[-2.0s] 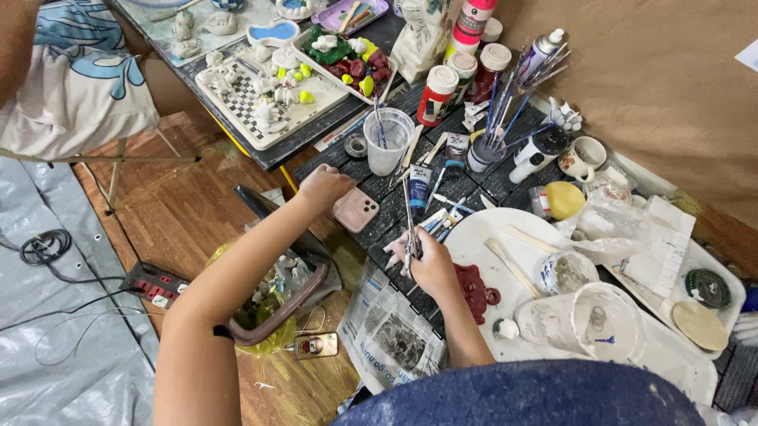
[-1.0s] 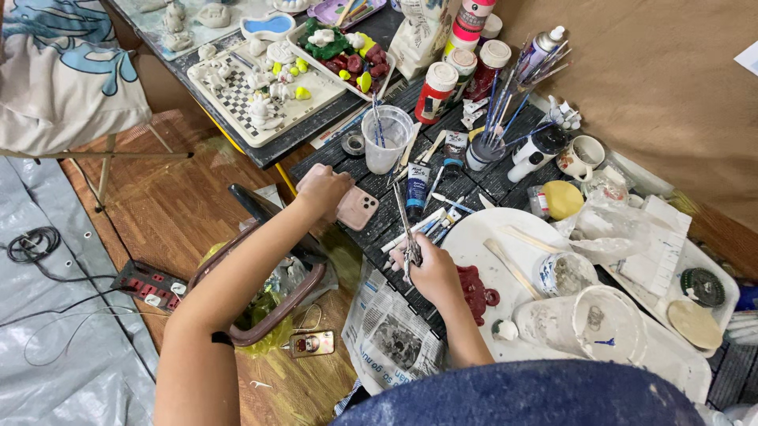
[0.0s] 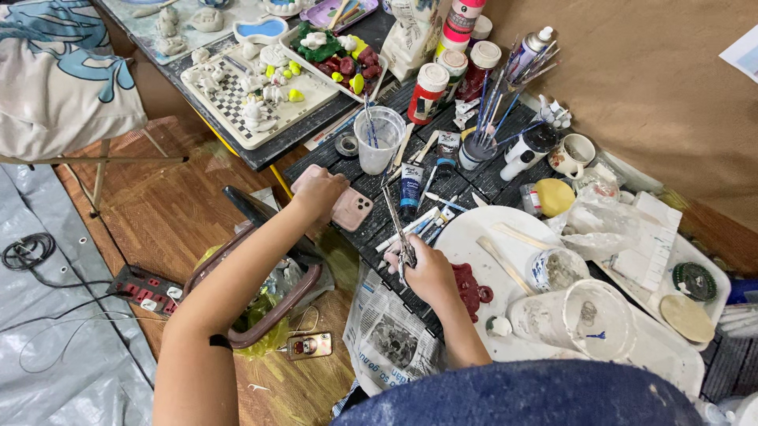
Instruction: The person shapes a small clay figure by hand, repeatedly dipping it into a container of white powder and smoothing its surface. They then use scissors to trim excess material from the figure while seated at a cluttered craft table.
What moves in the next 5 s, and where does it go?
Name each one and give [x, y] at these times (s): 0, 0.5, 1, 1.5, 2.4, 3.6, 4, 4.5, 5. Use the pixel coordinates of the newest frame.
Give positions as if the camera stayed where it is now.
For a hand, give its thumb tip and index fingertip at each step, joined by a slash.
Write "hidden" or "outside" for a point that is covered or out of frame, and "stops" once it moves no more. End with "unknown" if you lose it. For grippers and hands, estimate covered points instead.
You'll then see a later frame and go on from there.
metal scissors: [400, 234] [446, 296] [527, 367] [611, 425] [603, 387] [607, 384] [607, 384] [614, 394] [611, 390]
small white and green clay figure: [499, 325] [499, 325] [507, 326] [516, 326] [608, 344] [603, 344] [600, 345] [595, 346] [609, 346]
left hand: [322, 215]/[346, 179] [418, 289]/[432, 252] [476, 341]/[494, 307] [512, 340]/[519, 315] [602, 358]/[606, 331] [600, 354]/[604, 331] [602, 353]/[603, 329] [598, 354]/[589, 332] [600, 355]/[615, 331]
right hand: [387, 254]/[395, 248] [429, 289]/[432, 282] [523, 399]/[503, 371] outside/[576, 421] [614, 389]/[571, 403] [599, 388]/[573, 403] [590, 398]/[578, 403] [609, 388]/[581, 403] [615, 390]/[577, 402]

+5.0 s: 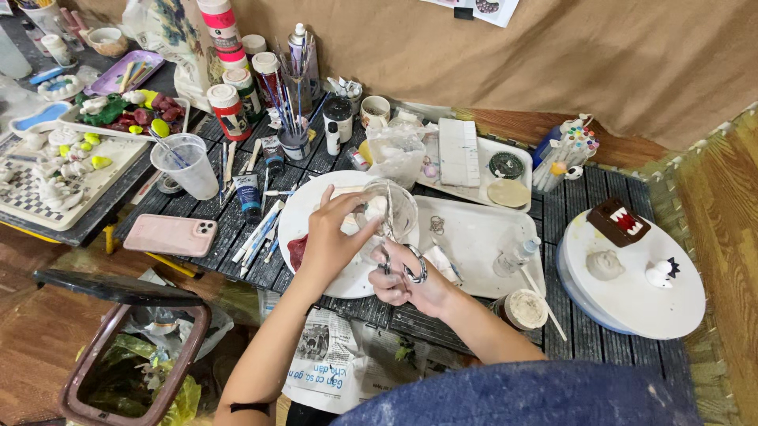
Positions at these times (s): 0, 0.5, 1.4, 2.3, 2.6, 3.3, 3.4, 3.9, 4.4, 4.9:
metal scissors: [392, 239] [393, 247] [390, 245] [391, 245] [390, 244] [388, 254] [388, 254] [386, 250] [390, 247] [392, 245]
left hand: [379, 221]/[373, 197] [381, 227]/[369, 200] [376, 226]/[369, 207] [379, 227]/[369, 207] [377, 225]/[367, 206] [368, 231]/[363, 203] [369, 233]/[367, 206] [372, 238]/[370, 209] [378, 231]/[371, 202] [371, 227]/[368, 201]
right hand: [390, 237]/[380, 263] [385, 254]/[379, 271] [385, 253]/[380, 272] [378, 251]/[397, 279] [386, 245]/[384, 273] [384, 260]/[376, 280] [381, 260]/[375, 279] [375, 258]/[372, 272] [376, 254]/[381, 273] [384, 253]/[386, 278]

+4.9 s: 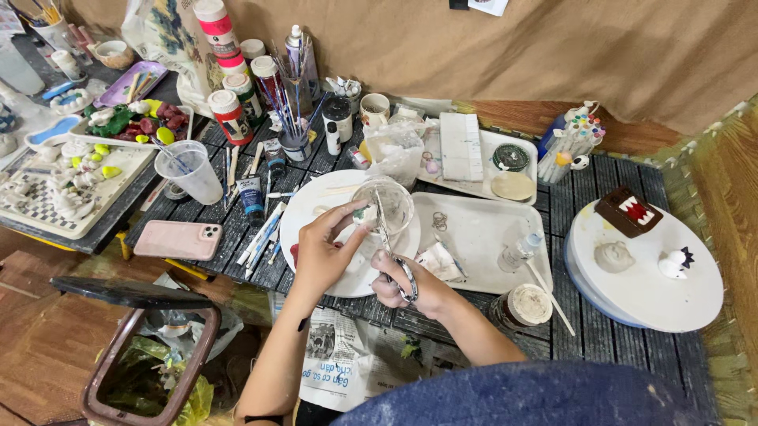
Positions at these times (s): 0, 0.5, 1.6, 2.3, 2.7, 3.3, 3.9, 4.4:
metal scissors: [387, 246] [390, 257] [448, 276] [448, 273] [444, 292] [421, 323] [431, 286] [433, 282]
small white and green clay figure: [365, 215] [365, 217] [379, 282] [382, 297] [370, 286] [362, 280] [372, 285] [377, 284]
left hand: [366, 229]/[362, 202] [368, 234]/[359, 206] [370, 288]/[370, 272] [372, 297]/[378, 283] [363, 292]/[362, 274] [361, 292]/[362, 270] [371, 298]/[373, 274] [376, 296]/[374, 273]
right hand: [379, 254]/[382, 278] [383, 262]/[371, 274] [398, 280]/[425, 268] [406, 274]/[429, 270] [408, 304]/[429, 290] [398, 316]/[407, 306] [390, 285]/[418, 281] [396, 284]/[420, 277]

